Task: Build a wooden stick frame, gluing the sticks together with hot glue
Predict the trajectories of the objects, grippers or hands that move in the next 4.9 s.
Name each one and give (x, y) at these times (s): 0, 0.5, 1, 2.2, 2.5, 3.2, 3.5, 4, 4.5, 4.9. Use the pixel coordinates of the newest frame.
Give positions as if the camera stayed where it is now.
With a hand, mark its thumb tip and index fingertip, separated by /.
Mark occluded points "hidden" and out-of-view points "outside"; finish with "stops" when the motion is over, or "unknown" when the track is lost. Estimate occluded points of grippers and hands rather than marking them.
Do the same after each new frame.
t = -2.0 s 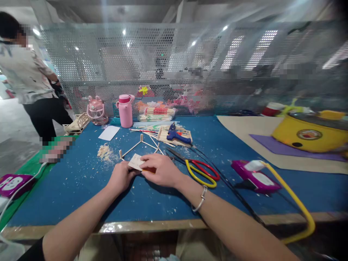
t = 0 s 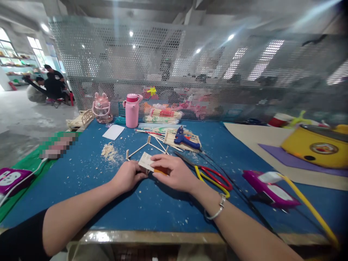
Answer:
wooden stick frame: (147, 153) (146, 153) (146, 153) (143, 147) (141, 148) (142, 155) stops
white and orange sanding block: (153, 165) (151, 169) (151, 168) (218, 134) (201, 149) (197, 158) (196, 162) (192, 169) stops
left hand: (147, 175)/(149, 176) (146, 174)/(148, 175) (147, 174)/(148, 176) (135, 149)/(137, 150) (126, 139)/(124, 142) (127, 147)/(126, 137) (133, 156)/(131, 146) (113, 134)/(115, 133) (128, 142)/(129, 144) (137, 141)/(134, 129)
right hand: (155, 173)/(149, 167) (155, 173)/(149, 167) (155, 172)/(149, 168) (190, 140)/(188, 134) (182, 150)/(179, 147) (159, 149)/(157, 137) (149, 152)/(150, 143) (161, 145)/(156, 143) (157, 149)/(156, 151) (154, 141)/(159, 128)

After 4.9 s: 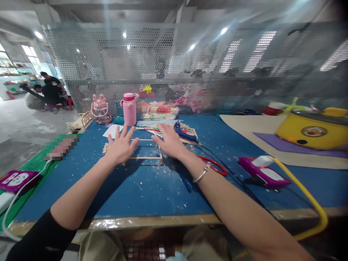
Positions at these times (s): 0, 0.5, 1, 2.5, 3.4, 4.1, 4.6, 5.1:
wooden stick frame: (142, 150) (142, 150) (142, 150) (142, 150) (142, 150) (132, 145) (138, 146) (135, 149)
white and orange sanding block: (186, 155) (186, 155) (186, 155) (186, 155) (186, 155) (183, 149) (154, 149) (161, 142)
left hand: (136, 138)/(133, 127) (143, 148)/(142, 139) (163, 143)/(147, 132) (128, 146)/(124, 136) (123, 147)/(120, 133) (121, 152)/(125, 156) (145, 161)/(145, 164) (148, 158)/(147, 146)
right hand: (153, 137)/(157, 124) (140, 150)/(148, 137) (171, 128)/(174, 120) (152, 144)/(157, 131) (181, 133)/(181, 130) (178, 150)/(179, 147) (156, 154)/(150, 149) (162, 148)/(157, 144)

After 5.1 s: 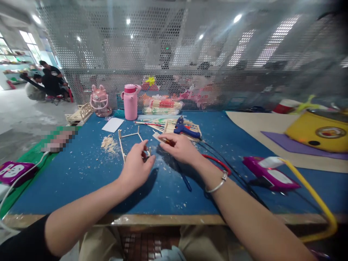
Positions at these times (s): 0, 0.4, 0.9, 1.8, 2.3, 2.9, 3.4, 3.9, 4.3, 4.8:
wooden stick frame: (134, 144) (135, 146) (136, 144) (136, 144) (134, 145) (143, 142) stops
white and orange sanding block: (163, 139) (164, 147) (164, 146) (164, 146) (161, 153) (167, 149) (148, 146) (139, 148) (139, 149) (141, 151)
left hand: (148, 154)/(146, 142) (151, 155)/(152, 157) (152, 156)/(153, 159) (150, 159)/(151, 155) (140, 160)/(144, 160) (137, 156)/(142, 152) (142, 157)/(144, 158) stops
right hand: (162, 144)/(157, 140) (159, 151)/(154, 154) unknown

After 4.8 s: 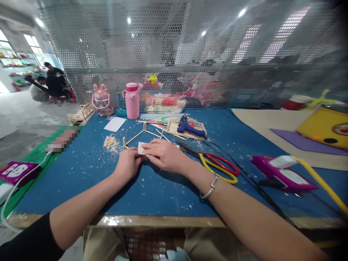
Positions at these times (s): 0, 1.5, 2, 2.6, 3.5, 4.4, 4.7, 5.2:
white and orange sanding block: (145, 149) (155, 146) (149, 151) (143, 150) (165, 141) (149, 153) (156, 149) (151, 147)
left hand: (143, 156)/(145, 158) (142, 148)/(145, 152) (145, 157)/(147, 158) (142, 157)/(143, 160) (133, 144)/(132, 138) (148, 159)/(149, 162) (152, 161)/(152, 164) (152, 160)/(152, 164)
right hand: (147, 155)/(141, 156) (158, 150)/(151, 151) (151, 155)/(146, 156) (146, 157)/(142, 159) (169, 147)/(164, 147) (152, 158)/(146, 156) (156, 156)/(151, 158) (153, 155)/(150, 159)

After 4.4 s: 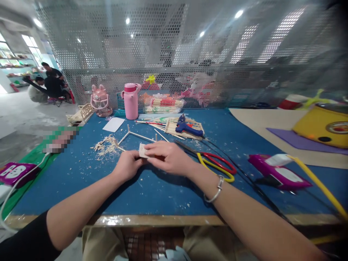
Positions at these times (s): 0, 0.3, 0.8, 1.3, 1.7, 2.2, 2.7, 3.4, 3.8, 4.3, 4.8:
white and orange sanding block: (147, 152) (154, 148) (149, 147) (157, 135) (157, 141) (149, 153) (155, 150) (149, 148) (167, 157) (168, 144) (151, 156)
left hand: (146, 159)/(148, 161) (150, 160)/(150, 163) (150, 160)/(150, 164) (151, 149)/(150, 157) (150, 160)/(149, 157) (149, 160)/(151, 162) (149, 160)/(150, 162) (150, 161)/(150, 162) (148, 151)/(145, 144) (152, 147)/(153, 156) (149, 161)/(148, 161)
right hand: (150, 157)/(144, 156) (154, 156)/(149, 158) (151, 154)/(148, 159) (160, 142)/(152, 143) (161, 147)/(154, 150) (152, 159)/(148, 162) (156, 158)/(152, 160) (153, 153)/(154, 161) (157, 143)/(155, 148) (153, 159)/(153, 135) (159, 160)/(147, 157)

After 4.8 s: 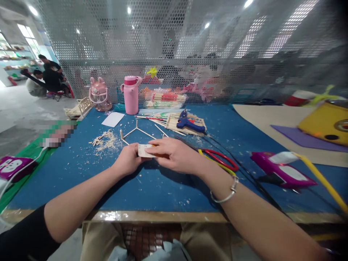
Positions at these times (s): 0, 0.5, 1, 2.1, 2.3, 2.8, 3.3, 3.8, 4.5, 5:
wooden stick frame: (140, 138) (140, 138) (141, 137) (146, 145) (147, 144) (149, 124) (154, 133) (148, 135) (145, 135) (145, 134)
white and orange sanding block: (151, 152) (156, 151) (155, 151) (159, 138) (150, 147) (192, 111) (186, 137) (189, 135) (208, 150) (208, 150)
left hand: (149, 157)/(148, 157) (149, 156)/(149, 159) (149, 156)/(149, 159) (139, 151)/(137, 151) (142, 156)/(139, 157) (124, 116)/(124, 127) (130, 125)/(133, 131) (126, 129)/(119, 126) (130, 141)/(132, 142) (130, 140)/(132, 144)
right hand: (160, 156)/(146, 153) (161, 155)/(150, 152) (161, 156)/(149, 153) (160, 145)/(150, 136) (155, 151)/(148, 146) (189, 118)/(185, 110) (175, 132)/(173, 130) (175, 127)/(175, 129) (158, 150)/(163, 154) (159, 148)/(164, 153)

